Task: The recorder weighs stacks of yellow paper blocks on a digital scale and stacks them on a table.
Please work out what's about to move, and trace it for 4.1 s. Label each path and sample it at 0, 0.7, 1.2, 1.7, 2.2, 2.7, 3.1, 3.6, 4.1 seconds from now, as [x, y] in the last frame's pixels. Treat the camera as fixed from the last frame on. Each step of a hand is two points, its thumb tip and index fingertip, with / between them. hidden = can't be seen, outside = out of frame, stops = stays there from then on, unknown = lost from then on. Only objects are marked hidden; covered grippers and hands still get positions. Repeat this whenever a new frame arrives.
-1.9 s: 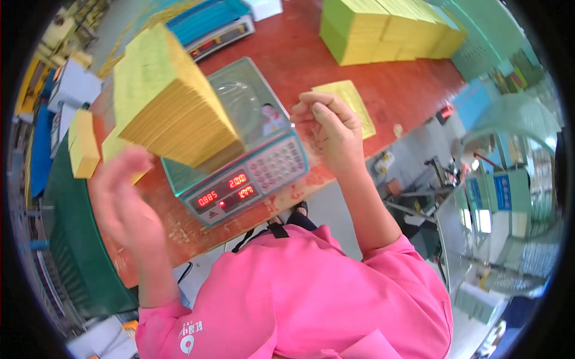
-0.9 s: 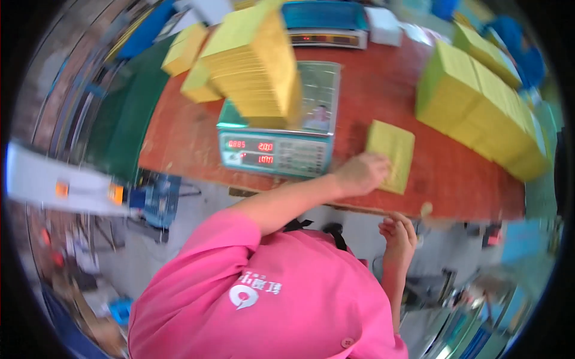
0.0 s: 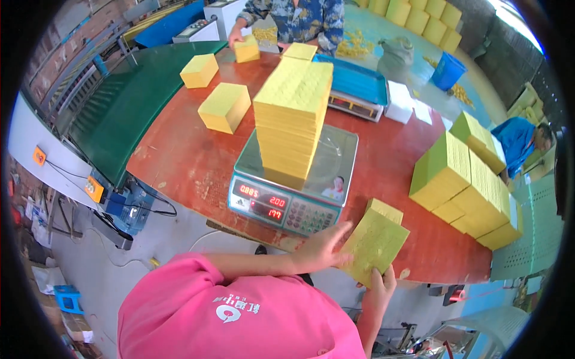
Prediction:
thin bundle of yellow paper sheets: [373, 248] [314, 68] [313, 83] [326, 85] [386, 225] hidden hidden hidden hidden
left hand: [350, 249]/[351, 223] [279, 53]/[282, 65] [283, 69]/[280, 78] [294, 61]/[284, 72] [374, 219]/[369, 216] [246, 135]/[247, 134] [224, 118]/[225, 111] [224, 112]/[224, 112] [219, 104]/[219, 105]
right hand: [375, 269]/[374, 258] [331, 72]/[326, 71] [335, 83]/[342, 78] [359, 91]/[371, 76] [403, 235]/[405, 228] [349, 239]/[347, 232] [267, 220]/[265, 213] [254, 223]/[253, 217] [246, 218]/[243, 212]

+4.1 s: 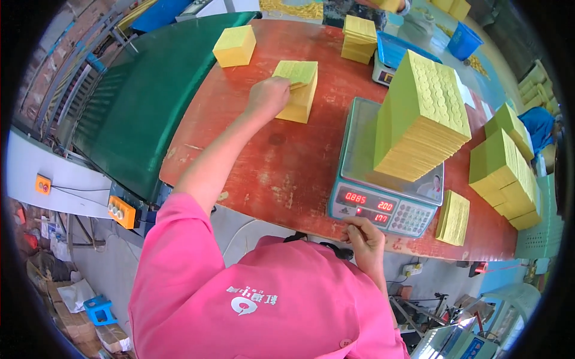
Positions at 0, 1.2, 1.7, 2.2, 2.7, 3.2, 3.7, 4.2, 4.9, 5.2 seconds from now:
thin bundle of yellow paper sheets: [296, 74] [301, 204] [342, 233] [449, 71] [428, 84] [418, 81] hidden hidden hidden hidden
left hand: [286, 88]/[285, 89] [268, 229]/[277, 219] [288, 227]/[291, 225] [422, 9]/[413, 12] [410, 43]/[401, 47] [401, 41]/[390, 44] [394, 46]/[397, 59] [401, 60]/[394, 62] [342, 66]/[332, 73] [305, 74]/[306, 84]
right hand: [350, 229]/[345, 222] [310, 222]/[306, 206] [373, 239]/[372, 222] [491, 98]/[481, 94] [464, 100]/[461, 108] [462, 106]/[458, 117] [484, 152]/[478, 155] [482, 168]/[476, 171] [464, 202]/[460, 203] [454, 199]/[450, 200]

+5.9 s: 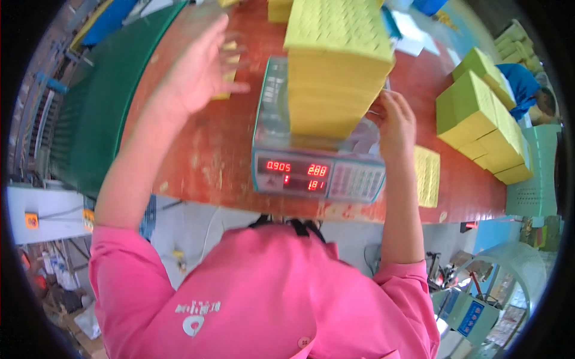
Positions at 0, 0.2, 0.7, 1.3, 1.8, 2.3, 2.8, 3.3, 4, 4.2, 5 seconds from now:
tall stack of yellow paper: [336, 67] [324, 61] [334, 101] [401, 131] [495, 195] [519, 204] [518, 195] stops
short block of yellow paper: [225, 72] [225, 72] [225, 72] [225, 72] [225, 72] [225, 72] [225, 72] [225, 72] [215, 60] [219, 61] [229, 39]
left hand: [222, 19]/[247, 39] outside/[305, 15] [287, 61]/[291, 74] [344, 84]/[355, 98] [501, 193]/[489, 195] [522, 202]/[512, 195] [516, 217]/[509, 218] [280, 105]/[298, 110] [214, 71]/[209, 75] [215, 68]/[214, 68] [220, 64]/[226, 37]
right hand: [386, 95]/[376, 91] [365, 56]/[351, 54] [358, 161]/[361, 147] [399, 188]/[393, 172] [481, 222]/[477, 215] [494, 218]/[495, 220] [486, 218]/[488, 214] [449, 159]/[447, 156] [252, 169]/[245, 166] [226, 169]/[220, 166] [259, 187]/[254, 184]

